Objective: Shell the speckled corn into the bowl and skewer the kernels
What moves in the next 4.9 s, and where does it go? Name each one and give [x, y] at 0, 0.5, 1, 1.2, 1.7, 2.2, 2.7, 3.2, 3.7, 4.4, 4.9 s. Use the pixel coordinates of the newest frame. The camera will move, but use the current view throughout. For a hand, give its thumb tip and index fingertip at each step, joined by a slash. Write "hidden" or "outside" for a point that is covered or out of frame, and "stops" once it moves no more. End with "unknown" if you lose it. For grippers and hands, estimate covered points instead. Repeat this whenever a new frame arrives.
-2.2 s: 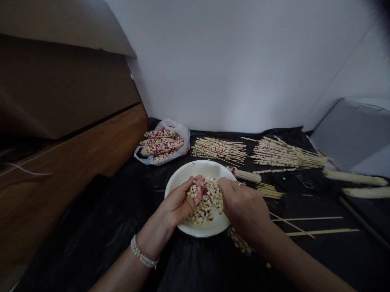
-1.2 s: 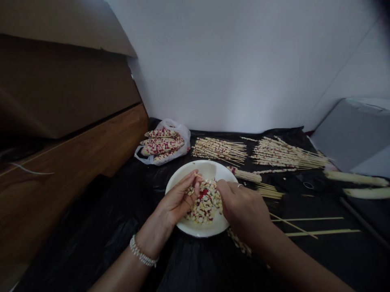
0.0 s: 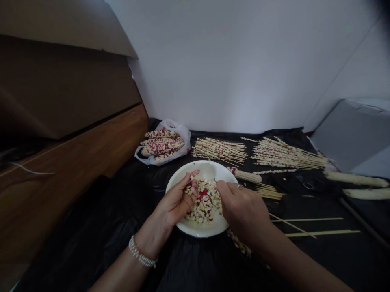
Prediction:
bamboo skewer threaded with corn kernels: [257, 207] [257, 206] [256, 207] [256, 208] [256, 208] [254, 208] [254, 208] [253, 209] [254, 209] [250, 207] [238, 199]
handful of speckled corn kernels: [189, 191] [190, 189] [190, 190] [190, 190] [190, 189] [192, 191] [189, 192] [190, 191] [191, 193] [201, 198] [188, 190]
left hand: [192, 175]/[197, 171] [192, 176]/[195, 171] [193, 174]/[196, 170] [192, 175]/[195, 170] [192, 175]/[196, 170] [193, 175]/[197, 171] [192, 175]/[194, 170] [193, 176]/[195, 172] [194, 176]/[197, 173] [208, 182]/[208, 181] [191, 173]/[192, 170]
right hand: [228, 192]/[220, 194] [228, 193]/[221, 195] [228, 194]/[220, 195] [228, 194]/[219, 194] [226, 195]/[219, 194] [228, 197]/[218, 196] [229, 196]/[218, 193] [226, 196]/[218, 197] [224, 196]/[217, 198] [221, 193]/[217, 197] [230, 195]/[223, 176]

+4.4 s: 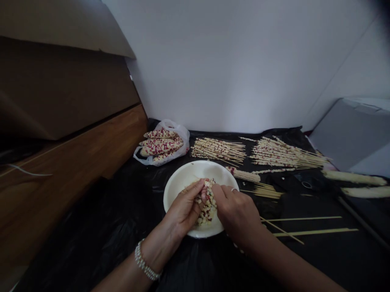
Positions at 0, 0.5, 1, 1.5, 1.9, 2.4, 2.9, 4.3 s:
bamboo skewer threaded with corn kernels: [247, 208] [235, 200] [212, 228] [206, 231] [214, 213] [244, 188] [251, 192] [261, 203]
handful of speckled corn kernels: [198, 199] [185, 191] [187, 191] [194, 194] [193, 194] [192, 193] [184, 196] [185, 197]
left hand: [205, 183]/[205, 181] [188, 174]/[189, 171] [185, 176]/[189, 180] [189, 170]/[192, 184] [198, 176]/[210, 188] [195, 176]/[199, 176] [189, 193]/[193, 178] [194, 183]/[192, 177]
right hand: [218, 193]/[214, 197] [228, 195]/[220, 177] [235, 247]/[223, 243] [220, 251]/[215, 237] [228, 237]/[218, 225] [256, 201]/[245, 178] [219, 185]/[214, 181] [223, 191]/[215, 193]

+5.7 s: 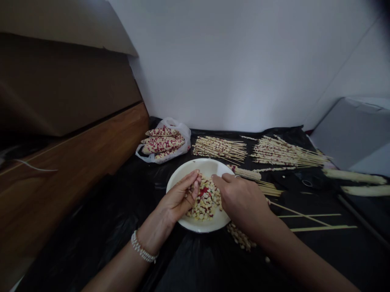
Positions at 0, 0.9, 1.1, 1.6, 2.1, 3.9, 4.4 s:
bamboo skewer threaded with corn kernels: [266, 200] [267, 201] [268, 200] [268, 201] [267, 201] [262, 205] [256, 206]
left hand: [197, 177]/[197, 172] [200, 185]/[205, 174] [202, 186]/[204, 175] [199, 180]/[202, 174] [199, 180]/[201, 172] unknown
right hand: [226, 189]/[217, 186] [229, 185]/[222, 184] [229, 185]/[222, 185] [228, 186]/[221, 187] [225, 189]/[219, 190] [221, 188]/[215, 187] [216, 188]/[212, 187]

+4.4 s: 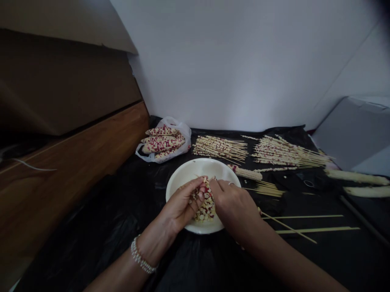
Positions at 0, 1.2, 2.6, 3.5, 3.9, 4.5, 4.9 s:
bamboo skewer threaded with corn kernels: [256, 208] [262, 207] [265, 209] [259, 210] [255, 209] [261, 207] [262, 207]
handful of speckled corn kernels: [194, 196] [186, 192] [186, 193] [187, 192] [192, 195] [194, 189] [189, 193]
left hand: [202, 181]/[203, 179] [193, 178]/[194, 171] [194, 178]/[194, 171] [192, 175]/[195, 172] [198, 179]/[201, 177] [200, 190]/[201, 174] [194, 179]/[197, 174]
right hand: [215, 189]/[211, 189] [225, 189]/[218, 191] [226, 193]/[216, 192] [222, 193]/[214, 193] [219, 191]/[213, 194] stops

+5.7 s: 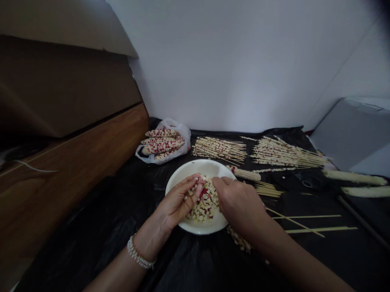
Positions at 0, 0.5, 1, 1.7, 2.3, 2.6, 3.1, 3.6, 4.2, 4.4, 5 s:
left hand: [197, 182]/[196, 175] [195, 178]/[195, 172] [194, 179]/[195, 172] [195, 179]/[197, 174] [196, 177]/[197, 175] [199, 178]/[200, 178] [198, 191]/[200, 175] [195, 180]/[199, 175] stops

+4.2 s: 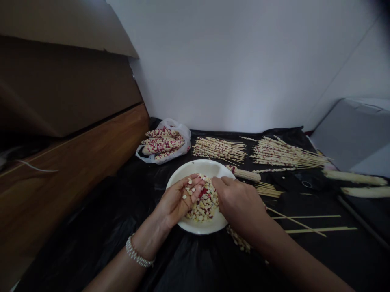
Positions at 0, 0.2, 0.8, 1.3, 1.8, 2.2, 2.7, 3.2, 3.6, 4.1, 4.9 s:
bamboo skewer threaded with corn kernels: [263, 205] [263, 205] [262, 206] [263, 207] [262, 209] [255, 207] [233, 188] [235, 199] [236, 191] [235, 186] [264, 199]
handful of speckled corn kernels: [190, 192] [189, 192] [188, 192] [186, 192] [189, 193] [188, 193] [174, 186] [179, 189] [181, 191] [179, 191] [194, 194]
left hand: [192, 180]/[197, 173] [193, 179]/[196, 173] [195, 179]/[197, 172] [193, 177]/[195, 172] [195, 178]/[197, 174] [194, 178]/[195, 173] [177, 172]/[178, 168] [181, 175]/[183, 171] [185, 176]/[186, 172] [184, 174]/[186, 169] [196, 206]/[203, 179]
right hand: [223, 190]/[217, 191] [223, 190]/[216, 191] [223, 191]/[216, 192] [224, 191]/[216, 192] [222, 192]/[214, 192] [219, 192]/[212, 188] [239, 196]/[249, 202] [250, 203]/[257, 221] [247, 200]/[251, 217] [248, 188]/[257, 203] [231, 191]/[217, 184]

